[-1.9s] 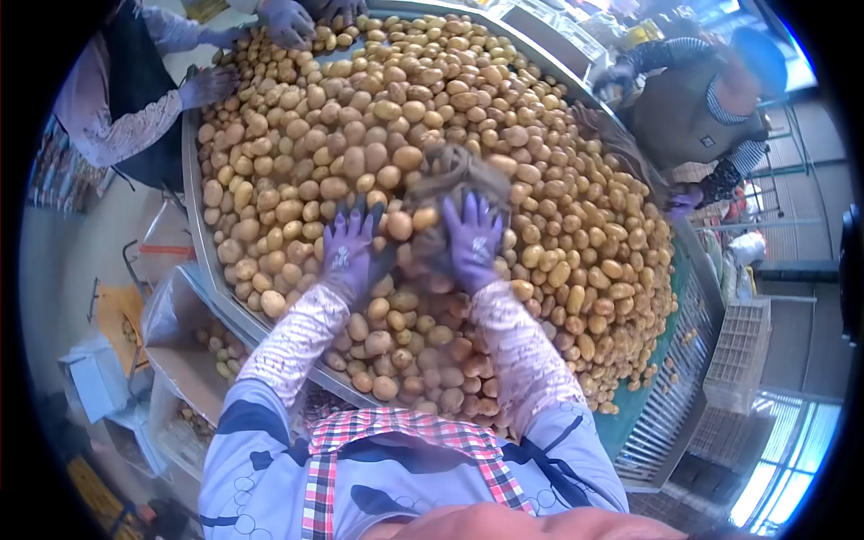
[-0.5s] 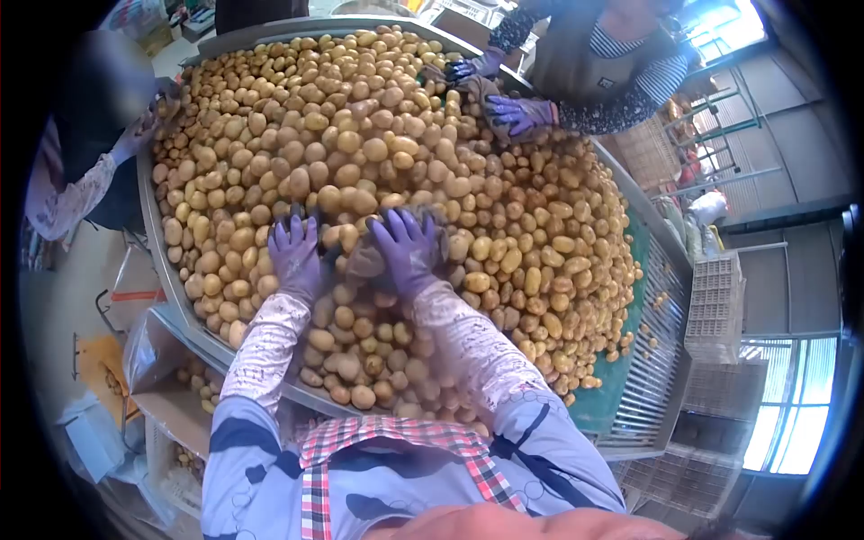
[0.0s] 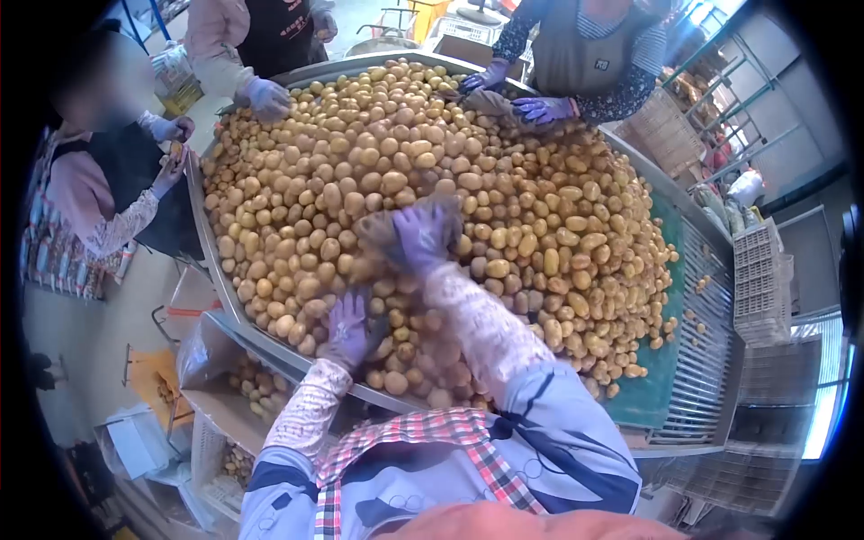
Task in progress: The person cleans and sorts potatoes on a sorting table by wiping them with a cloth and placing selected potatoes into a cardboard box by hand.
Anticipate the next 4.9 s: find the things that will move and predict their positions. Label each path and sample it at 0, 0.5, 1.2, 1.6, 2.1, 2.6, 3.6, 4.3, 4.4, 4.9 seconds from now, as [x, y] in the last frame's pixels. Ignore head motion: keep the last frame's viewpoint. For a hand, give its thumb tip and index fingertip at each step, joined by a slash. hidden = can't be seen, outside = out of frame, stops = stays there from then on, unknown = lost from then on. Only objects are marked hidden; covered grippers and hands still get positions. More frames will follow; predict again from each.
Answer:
brown wiping cloth: [402, 229] [442, 277] [444, 277] [431, 264] [435, 268] [428, 272] [420, 270] [377, 189] [377, 201] [455, 308]
pair of yellow-brown potatoes: hidden hidden [438, 199] [326, 191] [334, 248] [334, 325] [338, 343] stops
left hand: [385, 322]/[362, 289] [396, 325]/[380, 287] [428, 216]/[438, 197] [337, 187]/[327, 171] [334, 231]/[343, 215] [312, 311]/[333, 293] [351, 346]/[340, 336] stops
right hand: [395, 230]/[395, 220] [464, 325]/[461, 309] [436, 321]/[442, 296] [439, 312]/[441, 289] [432, 324]/[441, 291] [439, 306]/[439, 292] [412, 306]/[404, 285] [326, 191]/[327, 189] [338, 220]/[338, 217] [466, 375]/[470, 350]

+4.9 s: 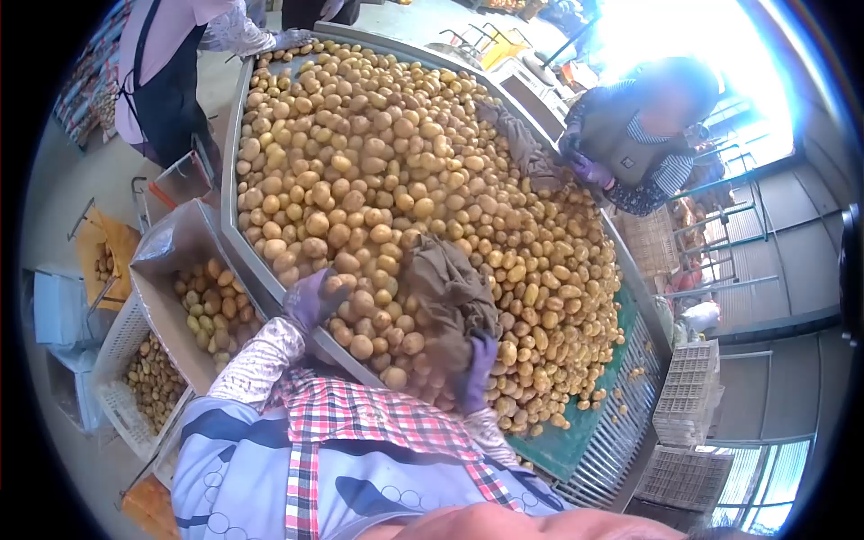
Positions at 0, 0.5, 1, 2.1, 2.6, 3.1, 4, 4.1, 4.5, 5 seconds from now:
brown wiping cloth: [450, 297] [437, 218] [435, 217] [423, 206] [403, 235] [426, 286] [418, 179] [421, 203] [413, 294] [408, 261]
left hand: [350, 288]/[337, 279] [348, 290]/[333, 271] [350, 287]/[336, 271] [349, 290]/[338, 274] [346, 287]/[329, 268] [349, 285]/[332, 269] [346, 279]/[333, 257] stops
right hand: [436, 360]/[449, 338] [389, 205]/[388, 197] [372, 220]/[382, 214] [438, 198]/[438, 186] [412, 258]/[421, 238] [430, 358]/[434, 337] [397, 198]/[395, 183] [404, 249]/[404, 231] [417, 383]/[409, 365] [386, 302]/[387, 283]

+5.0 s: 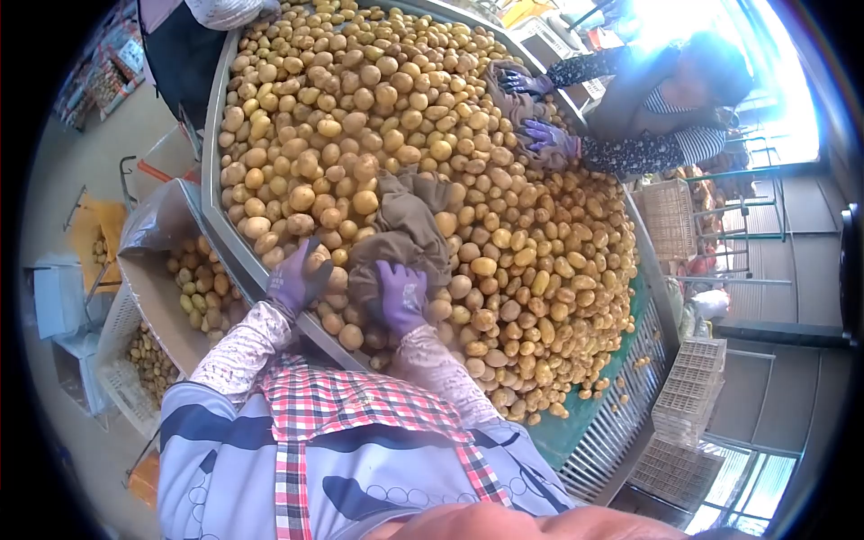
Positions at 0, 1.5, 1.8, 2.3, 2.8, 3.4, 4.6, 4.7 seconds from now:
brown wiping cloth: [404, 240] [408, 216] [405, 251] [400, 268] [423, 282] [437, 298] [419, 270] [414, 268]
pair of yellow-brown potatoes: [316, 261] [295, 264] [294, 283] [354, 322] [373, 326] [370, 334] [389, 331] [386, 331]
left hand: [331, 264]/[317, 237] [285, 258]/[303, 244] [300, 278]/[308, 258] [376, 322]/[375, 292] [386, 349]/[380, 312] [379, 347]/[374, 315] [417, 284]/[433, 309] [420, 285]/[437, 308]
right hand: [378, 285]/[380, 264] [420, 203]/[427, 196] [416, 294]/[414, 278] [362, 329]/[394, 293] [419, 326]/[429, 294] [438, 337]/[432, 311] [445, 307]/[438, 290] [421, 304]/[419, 292]

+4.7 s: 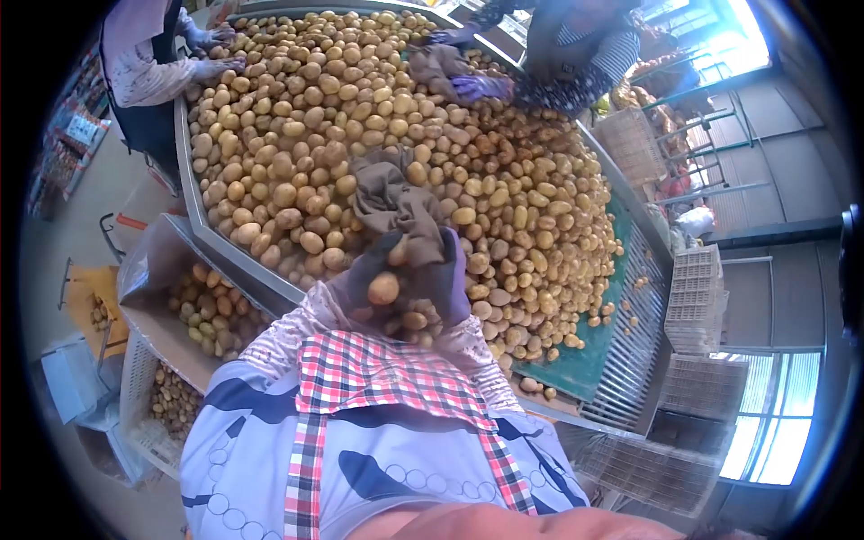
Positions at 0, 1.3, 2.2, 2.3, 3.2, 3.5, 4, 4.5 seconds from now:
brown wiping cloth: [401, 211] [408, 234] [412, 217] [419, 223] [407, 218] [407, 215] [405, 212] [403, 207]
pair of yellow-brown potatoes: [390, 274] [373, 241] [381, 250] [381, 240] [204, 290] hidden hidden hidden
left hand: [410, 225]/[430, 241] [353, 211]/[391, 216] [366, 223]/[411, 228] [354, 216]/[400, 219] [202, 285]/[216, 268] [280, 236]/[283, 211] [316, 160]/[313, 152] [308, 139]/[310, 141]
right hand: [415, 238]/[410, 233] [447, 260]/[434, 247] [419, 273]/[430, 250] [462, 259]/[468, 244] [419, 269]/[431, 255] [427, 269]/[431, 252] [428, 267]/[423, 253] [419, 264]/[421, 248]

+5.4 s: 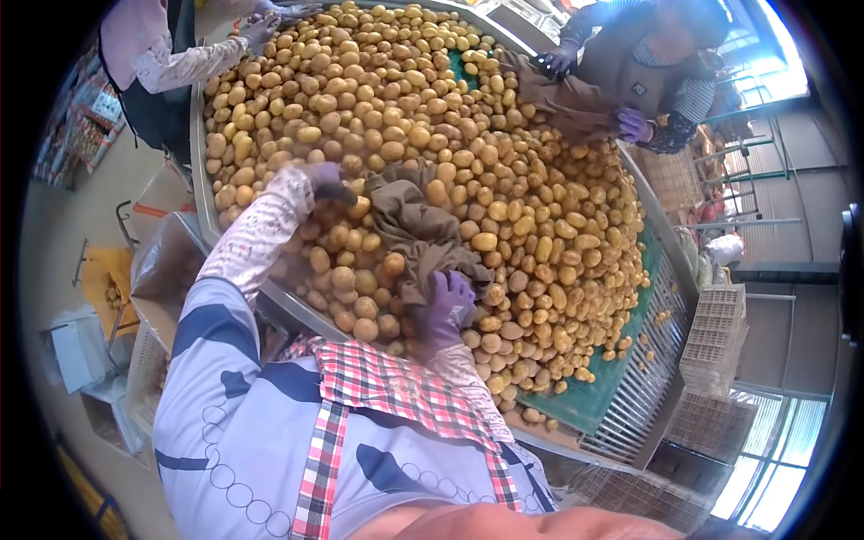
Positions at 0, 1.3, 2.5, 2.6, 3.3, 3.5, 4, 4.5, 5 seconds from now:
brown wiping cloth: [421, 234] [430, 239] [393, 201] [402, 200] [412, 111] [410, 107] [411, 142] [479, 236] [401, 201]
handful of yellow-brown potatoes: [337, 189] [323, 287] [348, 242] [351, 214] [361, 96] [361, 94] [370, 161] [318, 254] [324, 211]
left hand: [351, 204]/[346, 191] [328, 254]/[348, 263] [363, 254]/[355, 232] [363, 227]/[354, 212] [379, 98]/[370, 94] [379, 97]/[369, 93] [389, 166]/[385, 162] [340, 258]/[336, 258] [346, 213]/[331, 203]
right hand: [427, 289]/[431, 277] [433, 294]/[434, 278] [380, 212]/[380, 186] [382, 193]/[383, 169] [385, 99]/[393, 80] [381, 102]/[392, 78] [396, 179]/[400, 153] [511, 273]/[526, 258] [375, 231]/[372, 204]

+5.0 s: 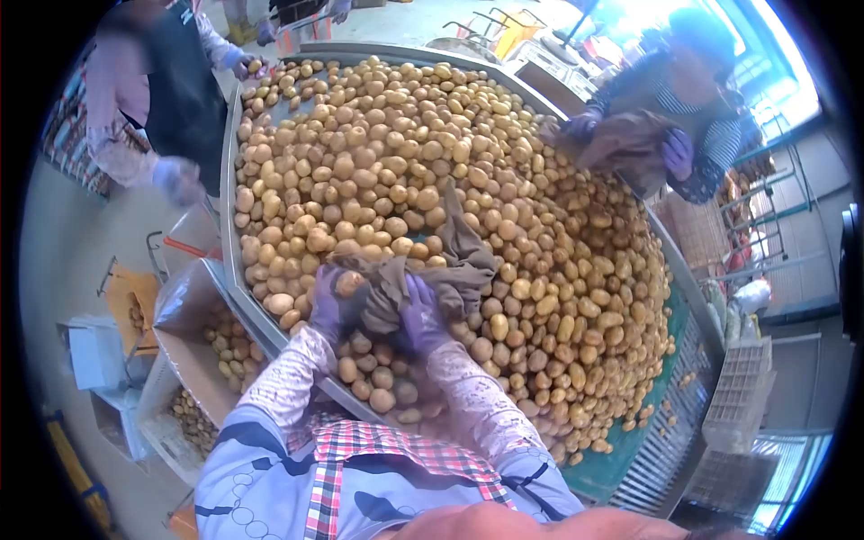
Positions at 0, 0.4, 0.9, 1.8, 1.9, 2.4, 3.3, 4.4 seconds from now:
brown wiping cloth: [425, 277] [433, 206] [425, 240] [462, 276] [456, 255] [454, 216] [452, 329] [472, 373]
handful of yellow-brown potatoes: [348, 283] [357, 172] [360, 234] [394, 292] [400, 274] [395, 257] [300, 334] [340, 333]
left hand: [369, 288]/[355, 276] [371, 173]/[359, 171] [374, 239]/[365, 234] [407, 309]/[392, 287] [412, 285]/[400, 265] [411, 265]/[399, 253] [293, 338]/[314, 308] [350, 344]/[342, 314]
right hand: [398, 305]/[396, 279] [386, 187]/[386, 166] [399, 264]/[397, 233] [442, 289]/[448, 264] [436, 262]/[439, 238] [440, 222]/[441, 211] [452, 362]/[453, 340] [537, 387]/[536, 364]

